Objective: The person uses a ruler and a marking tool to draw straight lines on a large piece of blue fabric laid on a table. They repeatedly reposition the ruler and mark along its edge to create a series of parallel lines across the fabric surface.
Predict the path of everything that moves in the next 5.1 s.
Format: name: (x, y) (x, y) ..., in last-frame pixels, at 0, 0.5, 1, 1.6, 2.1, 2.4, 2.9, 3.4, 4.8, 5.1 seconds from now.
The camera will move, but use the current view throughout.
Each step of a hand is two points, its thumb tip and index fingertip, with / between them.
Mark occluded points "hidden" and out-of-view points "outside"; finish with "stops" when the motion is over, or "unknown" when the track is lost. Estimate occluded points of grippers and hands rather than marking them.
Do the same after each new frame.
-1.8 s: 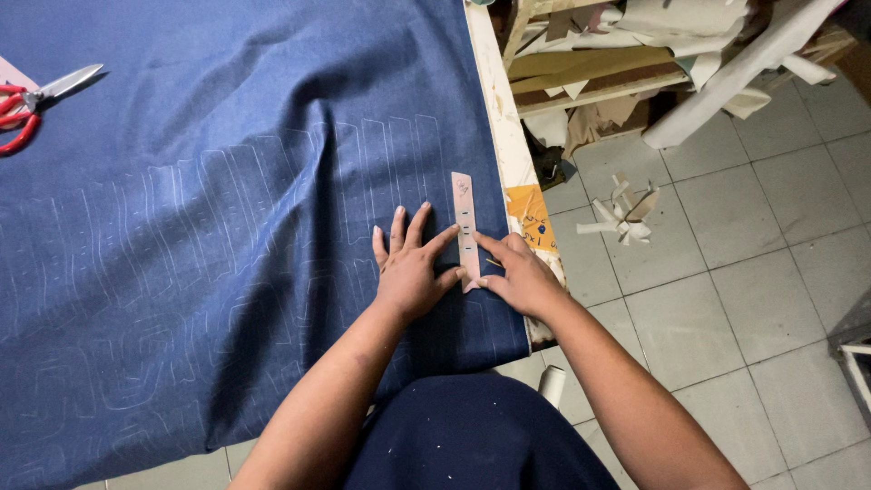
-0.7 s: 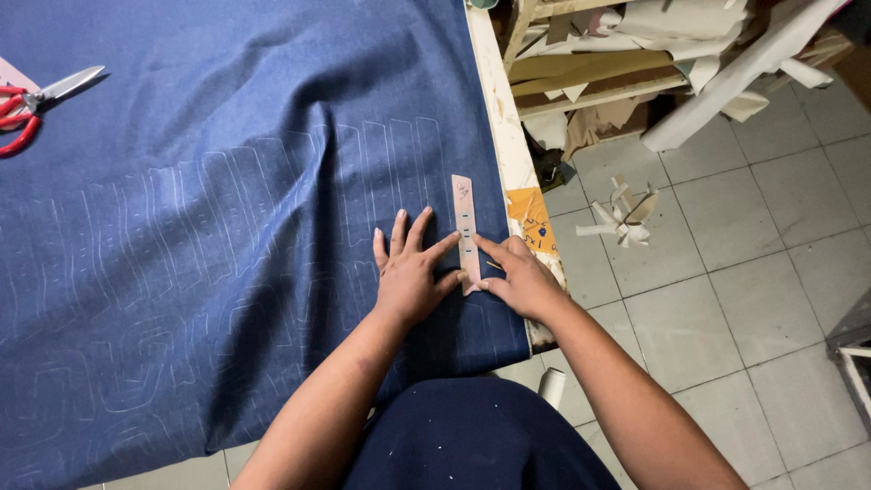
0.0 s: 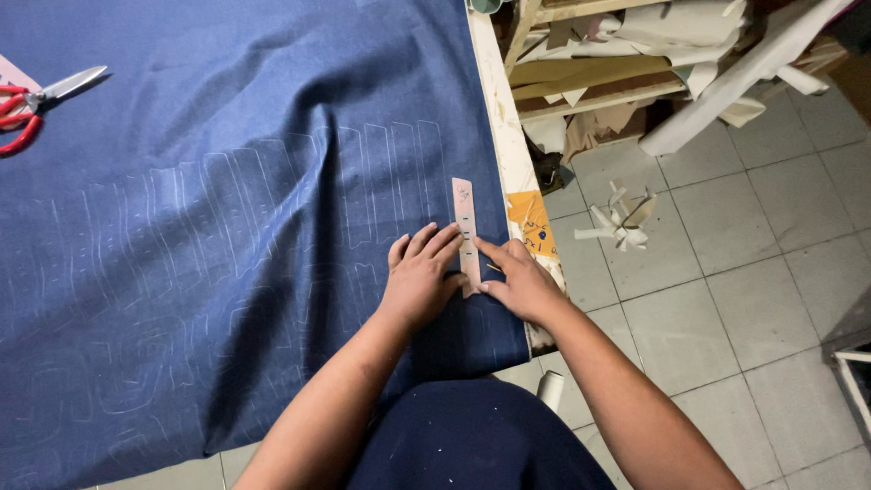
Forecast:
thin gold marking pen: (494, 267) (483, 248) (471, 227) (459, 177) (476, 176) (483, 196) (501, 293) (490, 304) (497, 246) (495, 238)
left hand: (461, 281)/(458, 236) (475, 282)/(470, 247) (475, 284)/(469, 238) (474, 280)/(475, 264) (467, 280)/(470, 257) (470, 290)/(472, 255) (467, 273)/(467, 229) (463, 263)/(469, 231) (454, 254)/(459, 239) (454, 251)/(461, 238)
right hand: (480, 289)/(475, 239) (494, 229)/(498, 229) (466, 232)/(468, 231) (449, 175)/(453, 174) (468, 169)/(471, 168) (483, 194)/(483, 191) (502, 297)/(499, 292) (484, 306)/(481, 300) (488, 248)/(485, 243) (487, 238)/(484, 234)

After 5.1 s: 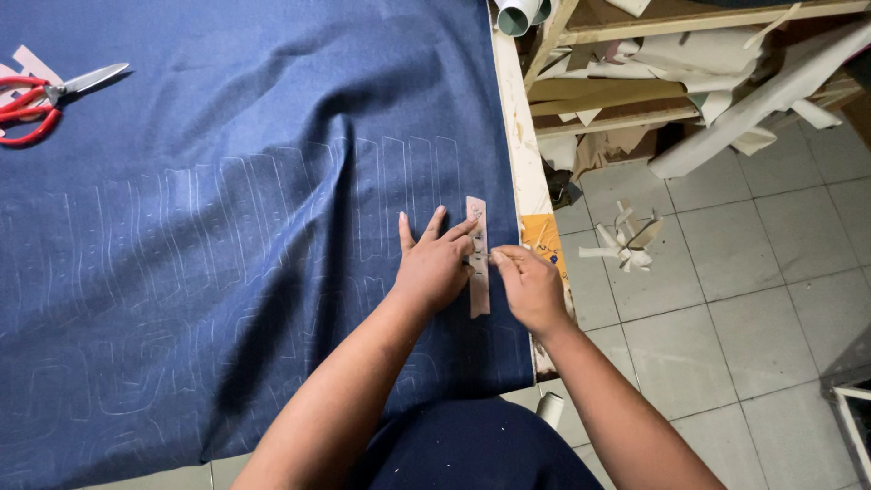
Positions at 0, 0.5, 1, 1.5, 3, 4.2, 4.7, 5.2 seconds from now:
pink paper ruler template: (478, 256) (477, 256) (482, 261) (500, 261) stops
thin gold marking pen: (505, 257) (502, 240) (527, 279) hidden (545, 266) hidden hidden (506, 236)
left hand: (462, 267)/(471, 254) (460, 267)/(469, 253) (472, 302)/(476, 244) (489, 295)/(490, 246) (490, 310)/(499, 260) (493, 306)/(499, 252) (493, 301)/(498, 254) (502, 300)/(499, 249)
right hand: (497, 256)/(494, 252) (494, 236)/(492, 233) (527, 287)/(521, 279) (513, 323)/(513, 279) (545, 273)/(536, 269) (512, 317)/(515, 280) (527, 282)/(529, 276) (501, 241)/(502, 241)

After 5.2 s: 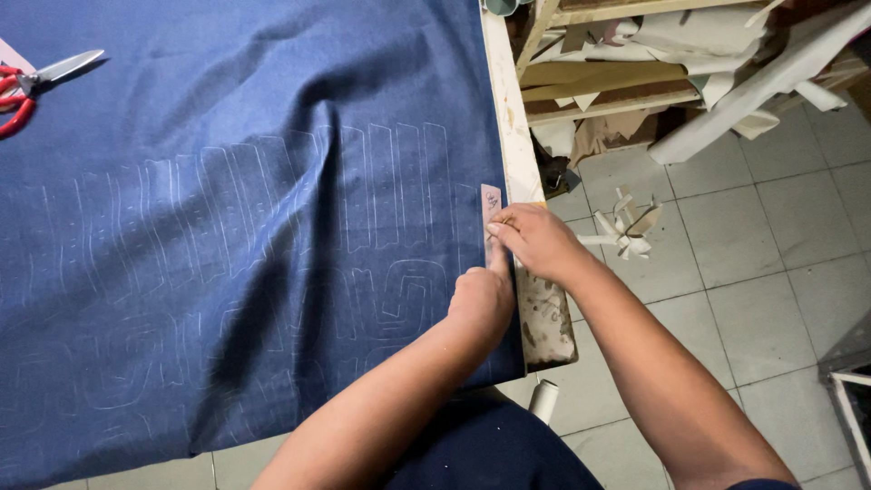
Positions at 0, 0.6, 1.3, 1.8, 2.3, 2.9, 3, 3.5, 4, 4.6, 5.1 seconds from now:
thin gold marking pen: (498, 223) (489, 180) (518, 181) (528, 259) (531, 304) (514, 312) (510, 306) (510, 309) (516, 267) (520, 242) (507, 229)
left hand: (496, 288)/(492, 237) (499, 288)/(507, 253) (489, 286)/(500, 252) (484, 296)/(499, 256) (487, 292)/(499, 239) (487, 266)/(496, 233) (486, 256)/(495, 234) (480, 250)/(497, 234) (482, 269)/(484, 239) stops
right hand: (494, 228)/(494, 228) (478, 179)/(481, 180) (509, 177)/(508, 176) (525, 267)/(521, 261) (528, 306)/(523, 302) (507, 312)/(501, 308) (505, 306)/(500, 303) (507, 305)/(505, 301) (509, 266)/(506, 261) (514, 244)/(509, 240) (505, 229)/(501, 225)

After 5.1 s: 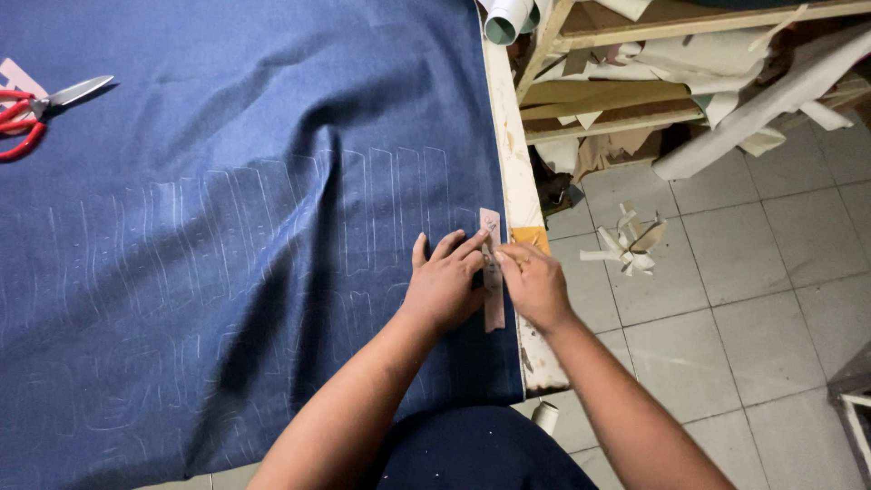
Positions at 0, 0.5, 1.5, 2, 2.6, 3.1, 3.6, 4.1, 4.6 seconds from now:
pink paper ruler template: (493, 269) (450, 275) (373, 273) (352, 198) (347, 196) (356, 207) (374, 271) (382, 297) (384, 301)
thin gold marking pen: (506, 252) hidden hidden hidden hidden hidden (503, 318) (497, 288) hidden
large blue fabric: (252, 241) (252, 241) (232, 230) (261, 213) (274, 217) (251, 195) (210, 201) (197, 223) (203, 238)
left hand: (481, 294)/(479, 267) (450, 318)/(460, 284) (383, 347)/(387, 303) (376, 275)/(377, 233) (371, 272)/(372, 229) (378, 281)/(379, 239) (394, 348)/(395, 296) (390, 372)/(389, 338) (283, 367)/(244, 346)
right hand: (504, 253)/(501, 248) (507, 333)/(519, 305) (543, 355)/(548, 359) (470, 400)/(479, 374) (527, 469)/(527, 458) (490, 388)/(506, 366) (489, 330)/(496, 303) (490, 296)/(495, 278) (438, 261)/(434, 233)

